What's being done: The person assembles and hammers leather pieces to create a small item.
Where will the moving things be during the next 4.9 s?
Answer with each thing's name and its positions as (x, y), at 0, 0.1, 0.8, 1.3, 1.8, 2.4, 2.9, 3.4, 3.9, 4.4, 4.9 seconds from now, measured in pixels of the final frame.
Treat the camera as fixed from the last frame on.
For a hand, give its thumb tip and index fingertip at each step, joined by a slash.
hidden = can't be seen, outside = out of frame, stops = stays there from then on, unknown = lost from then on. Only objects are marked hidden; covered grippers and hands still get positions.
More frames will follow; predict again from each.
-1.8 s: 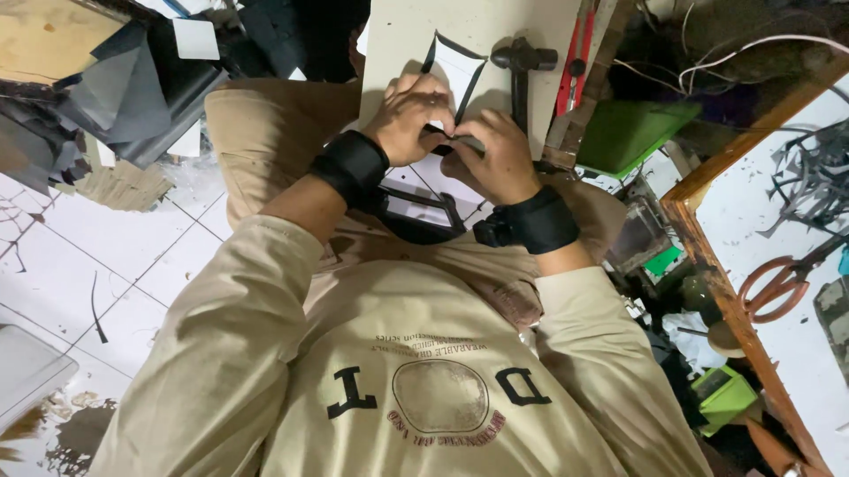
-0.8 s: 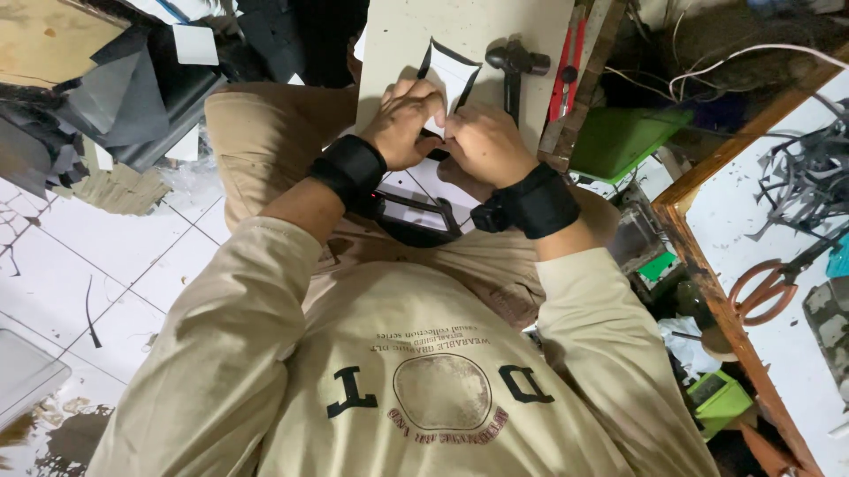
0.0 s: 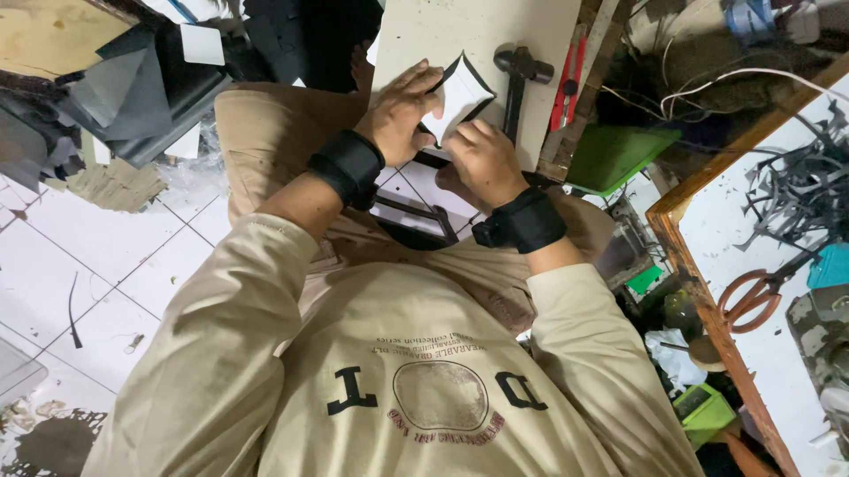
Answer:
right hand: (450, 152)/(446, 145) (449, 153)/(446, 144) (448, 148)/(449, 145) (447, 151)/(446, 145) (448, 144)/(445, 138) (455, 139)/(456, 134) (455, 153)/(450, 133) (452, 155)/(448, 132) (454, 145)/(449, 140) (448, 141)/(449, 136) (445, 132)/(455, 128)

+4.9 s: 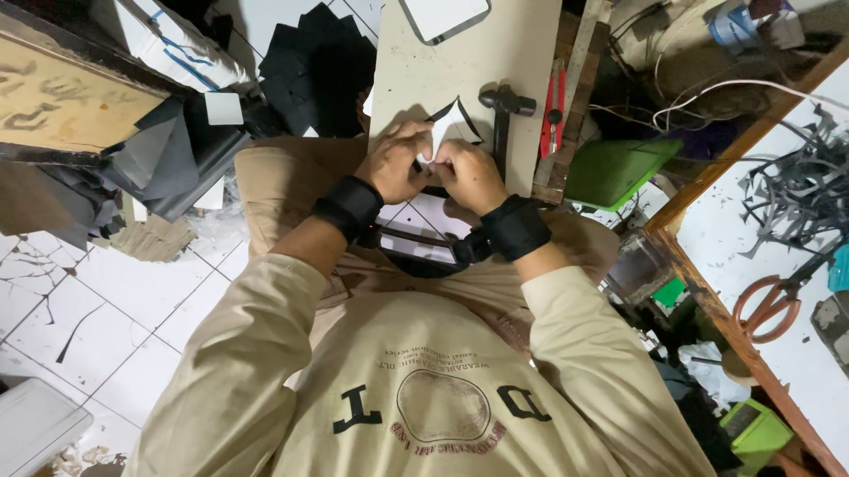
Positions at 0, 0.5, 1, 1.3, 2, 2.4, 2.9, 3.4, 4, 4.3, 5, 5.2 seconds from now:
black leather piece with white backing: (444, 135) (438, 138) (440, 138) (438, 138) (440, 137) (434, 138) (414, 147) stops
hammer: (501, 130) (510, 133) (446, 192) (437, 192) (444, 187) (510, 140) (516, 159) stops
left hand: (427, 174)/(422, 158) (417, 170)/(420, 156) (411, 156)/(420, 154) (409, 155)/(419, 153) (411, 155)/(423, 143) (422, 170)/(430, 129) (411, 175)/(428, 155) (421, 178)/(426, 166) (424, 181)/(427, 167) (423, 183)/(429, 174) (429, 183)/(427, 168) (430, 184)/(429, 163)
right hand: (434, 166)/(442, 162) (504, 152)/(515, 127) (440, 201)/(455, 190) (433, 200)/(448, 194) (442, 198)/(457, 194) (507, 158)/(517, 137) (473, 178)/(474, 150) (438, 186)/(439, 179) (435, 184)/(441, 180) (440, 190)/(439, 179) (437, 183)/(439, 177) (431, 184)/(434, 172)

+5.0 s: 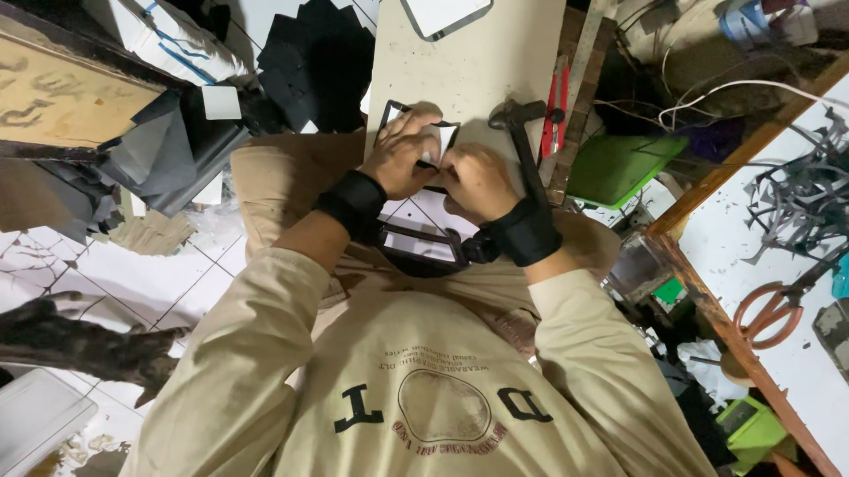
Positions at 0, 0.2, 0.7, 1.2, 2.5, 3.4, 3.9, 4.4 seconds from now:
hammer: (524, 150) (524, 150) (524, 150) (524, 150) (524, 150) (524, 150) (520, 142) (458, 201)
left hand: (435, 174)/(433, 159) (436, 175)/(435, 154) (431, 170)/(435, 166) (430, 174)/(429, 157) (428, 172)/(430, 155) (431, 176)/(432, 154) (425, 171)/(430, 154) (419, 157)/(433, 148)
right hand: (442, 174)/(445, 169) (437, 175)/(440, 163) (448, 176)/(444, 171) (444, 171)/(443, 166) (442, 181)/(442, 176) (443, 171)/(442, 170) (511, 150)/(528, 128) (456, 202)/(458, 181)

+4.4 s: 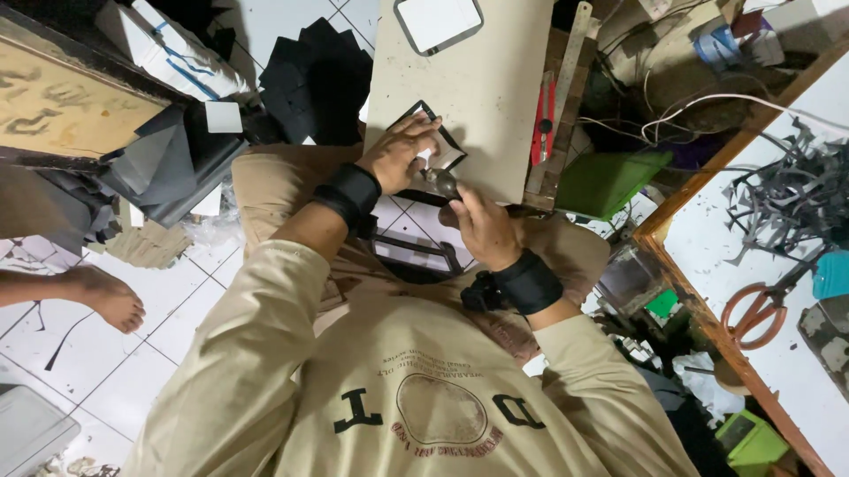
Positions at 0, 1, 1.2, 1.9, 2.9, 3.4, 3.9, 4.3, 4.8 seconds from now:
black leather piece with white backing: (427, 140) (427, 139) (419, 151) (467, 163) (444, 139) stops
hammer: (456, 197) (505, 147) (513, 142) (539, 148) stops
left hand: (419, 163)/(432, 154) (411, 188)/(427, 163) (406, 178)/(417, 169) (449, 143)/(436, 122) (415, 173)/(428, 166) (435, 184)/(434, 165) stops
right hand: (454, 203)/(456, 184) (492, 157)/(500, 135) (498, 155)/(508, 132) (520, 148)/(498, 156) (454, 182)/(449, 159) (444, 187)/(447, 180) stops

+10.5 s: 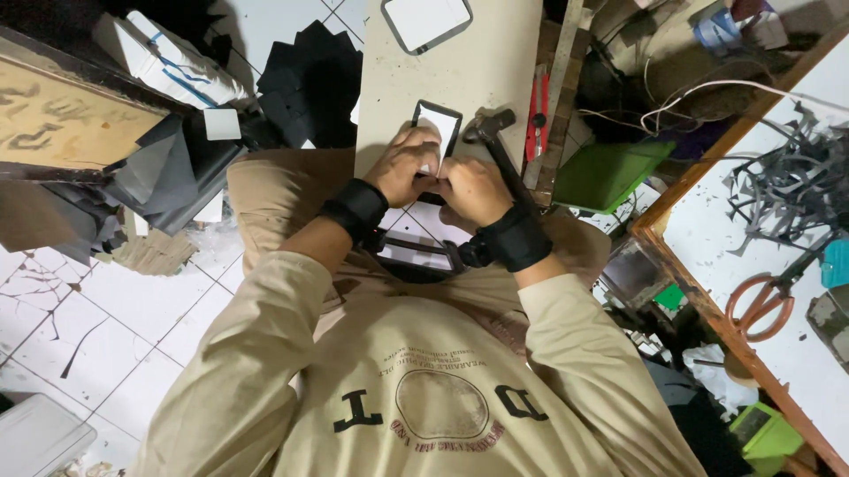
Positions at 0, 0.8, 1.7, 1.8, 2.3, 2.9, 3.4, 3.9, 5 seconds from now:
hammer: (501, 156) (501, 156) (501, 156) (501, 156) (501, 156) (501, 156) (501, 156) (497, 145) (451, 183)
left hand: (436, 185)/(430, 174) (420, 173)/(424, 167) (419, 173)/(420, 150) (419, 174)/(418, 150) (415, 177)/(418, 151) (423, 180)/(416, 151) (422, 180)/(421, 145) (420, 176)/(416, 150) (411, 152)/(419, 129)
right hand: (436, 183)/(441, 178) (440, 176)/(438, 174) (435, 181)/(434, 175) (435, 180)/(434, 176) (436, 180)/(435, 175) (436, 177)/(435, 176) (434, 169)/(434, 163) (484, 155)/(502, 131) (447, 189)/(448, 170)

